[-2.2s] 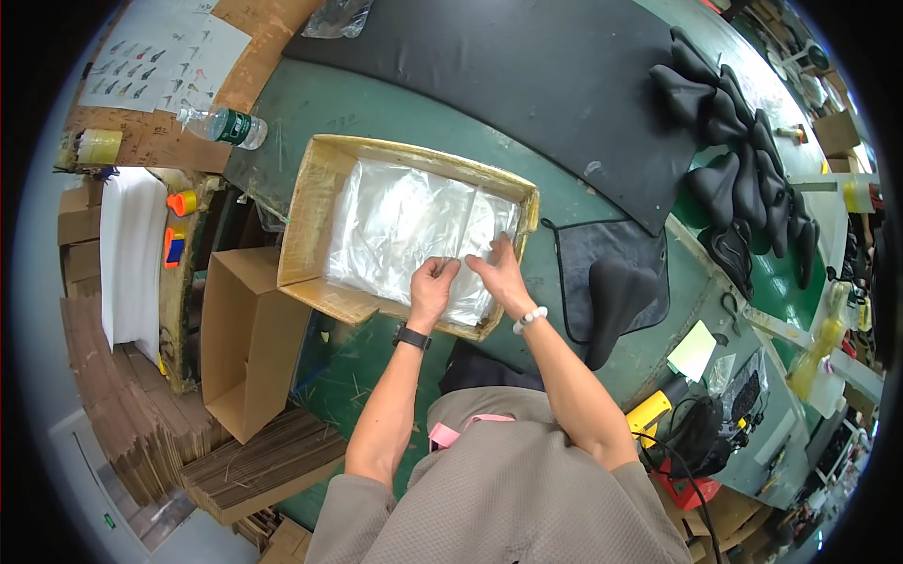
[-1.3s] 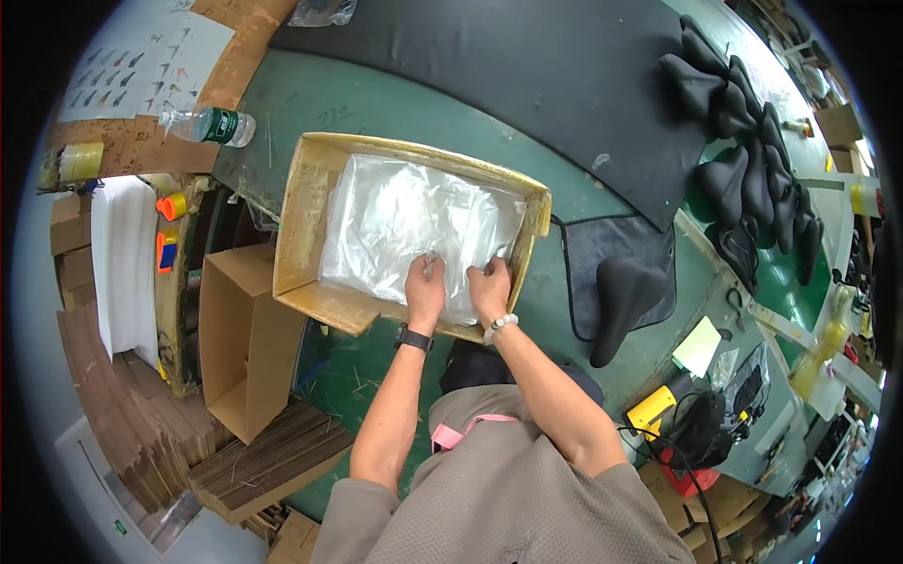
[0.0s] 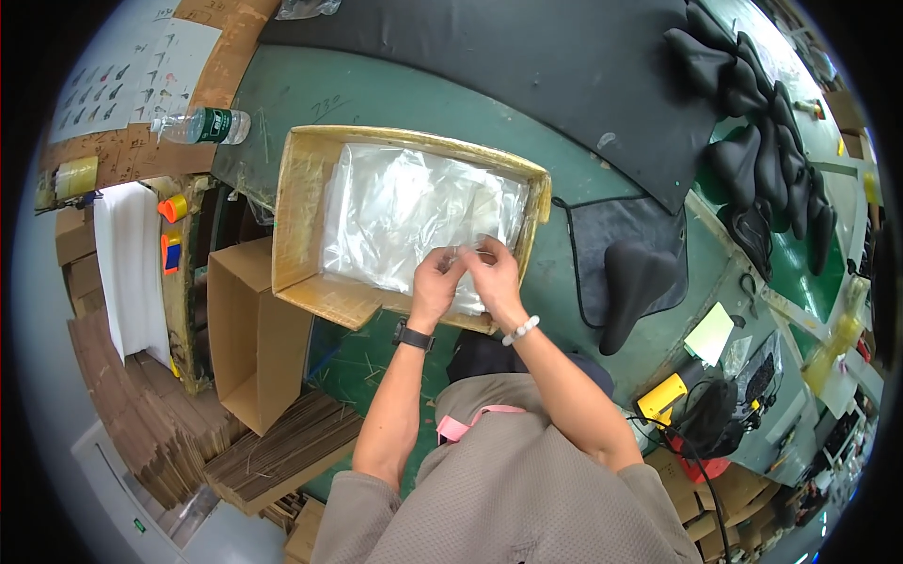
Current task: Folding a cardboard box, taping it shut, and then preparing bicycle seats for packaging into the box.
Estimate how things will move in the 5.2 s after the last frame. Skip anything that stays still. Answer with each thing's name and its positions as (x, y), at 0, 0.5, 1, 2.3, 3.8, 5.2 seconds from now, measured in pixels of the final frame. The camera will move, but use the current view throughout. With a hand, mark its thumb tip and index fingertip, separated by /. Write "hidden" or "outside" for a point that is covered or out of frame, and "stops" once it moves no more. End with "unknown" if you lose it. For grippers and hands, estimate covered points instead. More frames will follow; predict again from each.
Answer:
black bicycle saddle: (634, 285) (634, 285) (634, 285) (634, 285) (473, 252) outside
clear plastic bag: (426, 226) (356, 250) (396, 221) (423, 224) (430, 211) outside
left hand: (460, 259)/(458, 254) (340, 267)/(353, 254) (308, 222)/(297, 209) (416, 241)/(421, 232) (470, 248)/(469, 244) (530, 218)/(532, 191)
right hand: (465, 250)/(473, 243) (458, 291)/(467, 267) (432, 294)/(438, 257) (498, 251)/(497, 254) (502, 317)/(498, 274) (738, 188)/(725, 188)

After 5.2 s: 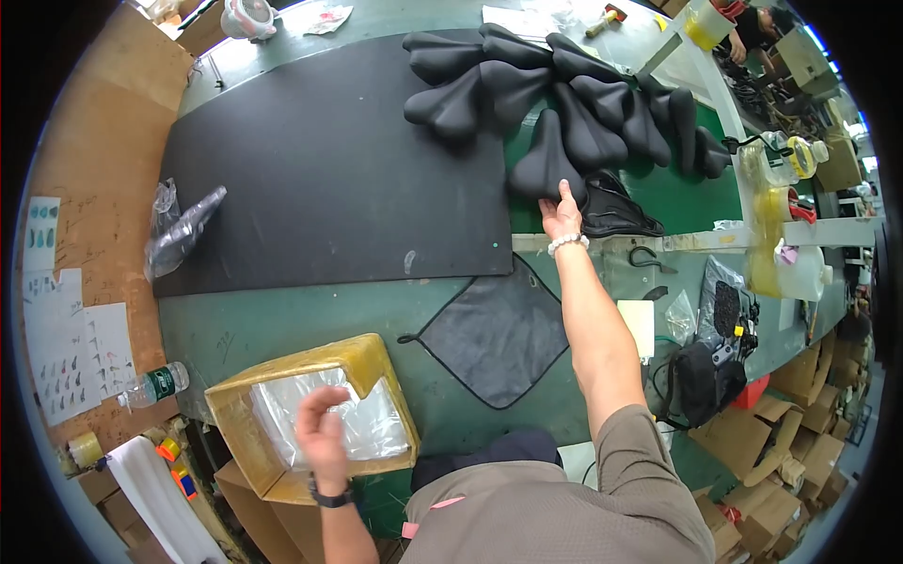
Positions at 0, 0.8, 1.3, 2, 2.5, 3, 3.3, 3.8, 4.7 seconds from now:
black bicycle saddle: (546, 162) (501, 352) (500, 351) (498, 348) (495, 345) (531, 384) (526, 361) (522, 321) (512, 358)
left hand: (335, 412)/(328, 390) (488, 349)/(473, 346) (490, 348)/(469, 344) (490, 345)/(469, 344) (484, 341)/(465, 340) (529, 391)/(508, 368) (368, 418)/(347, 414) (329, 423)/(333, 420) (358, 447)/(340, 437)
right hand: (564, 179)/(558, 185) (521, 364)/(530, 347) (515, 358)/(549, 344) (516, 356)/(544, 338) (522, 356)/(535, 333) (514, 356)/(524, 313) (565, 341)/(576, 323) (569, 363)/(587, 350) (376, 430)/(383, 428)

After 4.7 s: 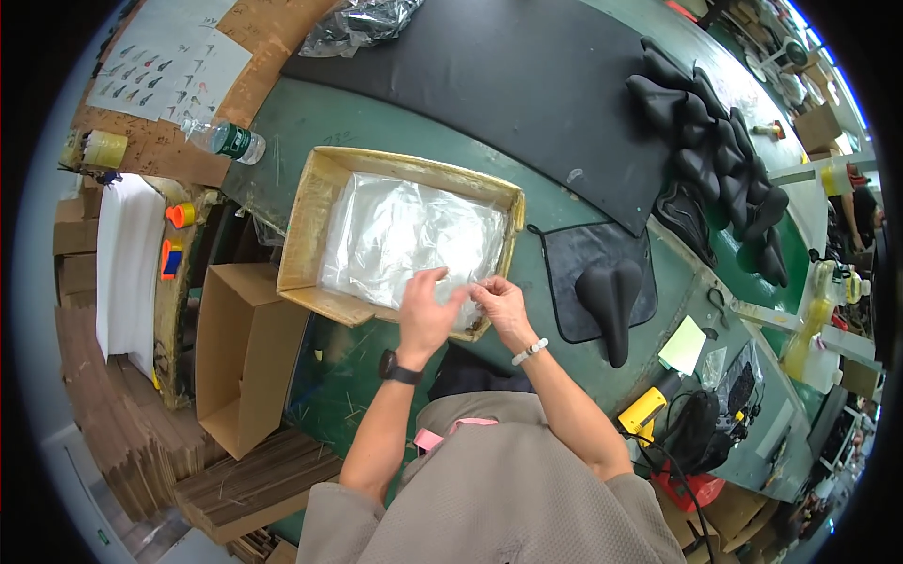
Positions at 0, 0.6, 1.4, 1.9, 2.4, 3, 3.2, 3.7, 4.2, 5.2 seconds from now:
yellow taped cardboard box of clear bags: (401, 240) (401, 240) (401, 240) (401, 240) (401, 240) (401, 240) (401, 240) (424, 248) (404, 233) (401, 241)
black bicycle saddle: (610, 300) (610, 300) (558, 291) (460, 286) (469, 269) (396, 162) (322, 85) (293, 84) stops
clear plastic bag: (420, 251) (440, 265) (420, 247) (410, 245) (469, 263) (402, 154) (331, 85) (296, 83) stops
left hand: (452, 287)/(438, 268) (408, 264)/(410, 259) (461, 253)/(458, 260) (406, 249)/(417, 259) (493, 378)/(488, 376) (381, 197)/(404, 201) (303, 118)/(341, 117) (329, 229)/(325, 216) (301, 213)/(303, 205) (294, 152)/(295, 149)
right hand: (470, 285)/(474, 290) (511, 288)/(504, 295) (558, 368)/(585, 327) (494, 341)/(489, 303) (520, 314)/(509, 304) (396, 307)/(418, 267) (404, 307)/(421, 283) (513, 305)/(514, 311) (493, 283)/(494, 289) (444, 332)/(467, 330)

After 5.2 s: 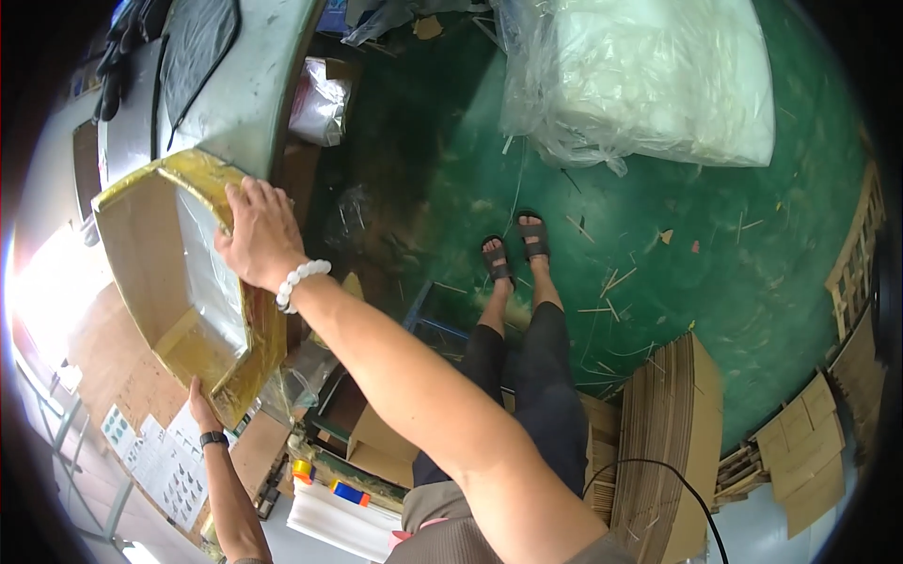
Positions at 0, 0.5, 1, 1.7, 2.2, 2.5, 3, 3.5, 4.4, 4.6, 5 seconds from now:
yellow taped cardboard box of clear bags: (198, 282) (292, 302) (515, 264) (352, 214) (329, 221) (332, 208) (332, 208) (332, 208) (332, 208) hidden hidden
cardboard box of red-printed bags: (322, 102) (322, 102) (322, 102) (322, 102) (322, 102) (322, 102) (332, 69) (354, 96) (405, 133) (418, 185) (494, 311)
left hand: (193, 375)/(202, 371) (274, 429)/(272, 420) (441, 333)/(440, 331) (318, 293)/(317, 293) (333, 254)/(325, 252) (346, 128)/(331, 128) (335, 63)/(326, 68) (423, 140)/(418, 141) (367, 186)/(365, 198) (394, 262)/(396, 270) (475, 383)/(483, 372)
right hand: (220, 229)/(235, 185) (442, 287)/(420, 231) (648, 276)/(648, 246) (416, 190)/(408, 167) (383, 225)/(389, 222) (375, 148)/(380, 143) (445, 177)/(429, 164) (409, 109)/(420, 93) (504, 147)/(503, 136) (569, 189)/(557, 169) (812, 277)/(785, 236)

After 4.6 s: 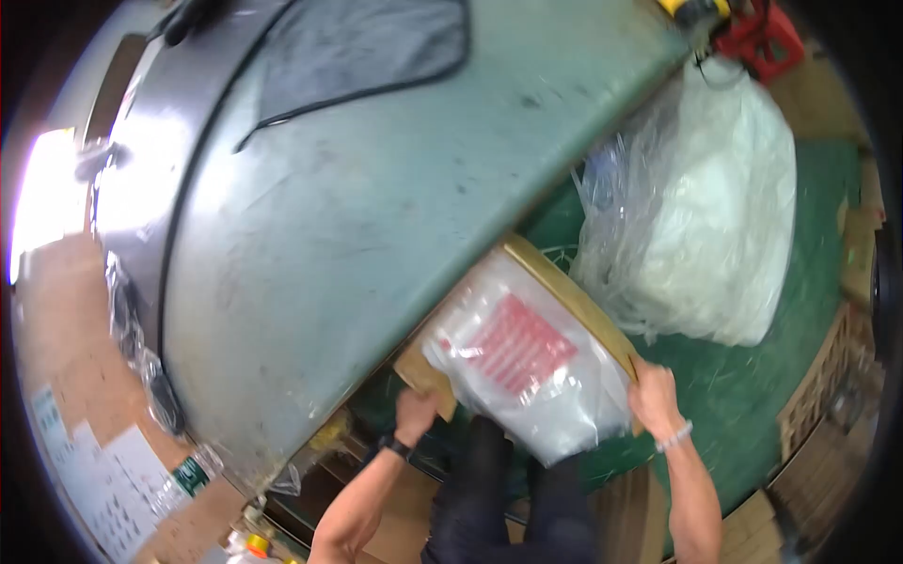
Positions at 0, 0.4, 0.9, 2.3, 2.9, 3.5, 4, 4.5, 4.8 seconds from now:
cardboard box of red-printed bags: (522, 350) (628, 504) (158, 473) (232, 316) stops
black bicycle saddle: hidden outside outside outside outside (158, 176) (164, 259) (138, 129) (156, 132)
clear plastic bag with red print: hidden hidden hidden (257, 310) (249, 312) (277, 297) (276, 288) (170, 115) (205, 120)
left hand: (435, 389)/(431, 394) (526, 528)/(527, 517) (330, 522)/(340, 506) (197, 255)/(213, 256) (186, 228)/(200, 224) (193, 242)/(208, 231) (157, 330)/(156, 316) unknown
right hand: (638, 383)/(633, 362) (792, 495)/(789, 481) (55, 178)/(73, 167) outside outside (188, 147)/(212, 93) (141, 263)/(166, 198) unknown

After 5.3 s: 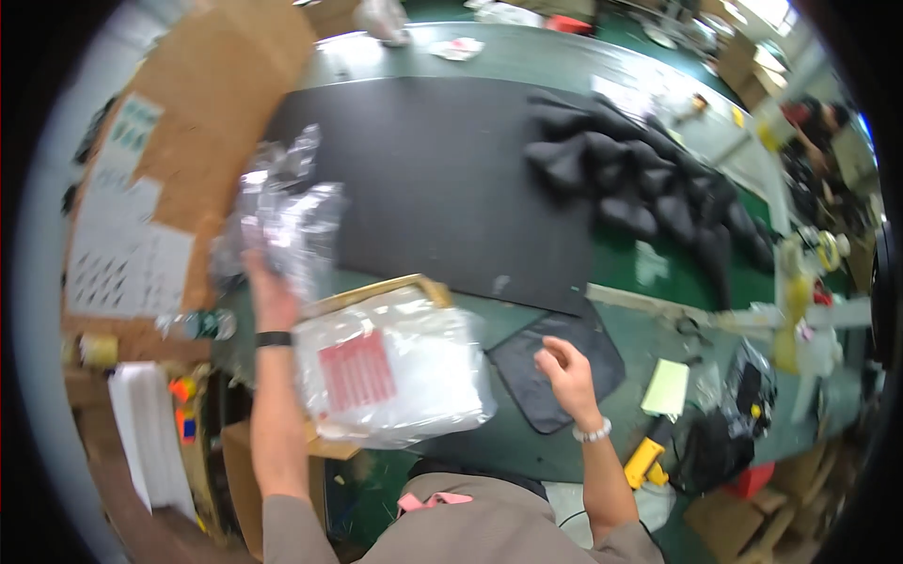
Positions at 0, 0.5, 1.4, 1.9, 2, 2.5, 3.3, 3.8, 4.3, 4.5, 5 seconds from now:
black bicycle saddle: (293, 233) (286, 172) stops
black bicycle saddle: (628, 216) (645, 227) (596, 391) (597, 401) (599, 401) (596, 397) (586, 405) (580, 433) (553, 461) (541, 465) (578, 415)
clear plastic bag with red print: (296, 233) (288, 169) stops
left hand: (250, 251)/(274, 237) (495, 340)/(468, 341) (463, 324)/(454, 304) (557, 430)/(560, 396) (556, 427)/(561, 394) (555, 429)/(557, 399) (558, 446)/(553, 412) (553, 434)/(542, 374) (517, 428)/(507, 418) (502, 419)/(504, 423) (475, 384)/(463, 384)
right hand: (543, 355)/(545, 342) (658, 226)/(650, 227) (605, 368)/(618, 360) (611, 401)/(611, 388) (603, 407)/(614, 386) (594, 413)/(618, 392) (564, 442)/(569, 429) (567, 498)/(597, 455) (579, 510)/(592, 463) (574, 517)/(568, 471) (574, 443)/(577, 433)

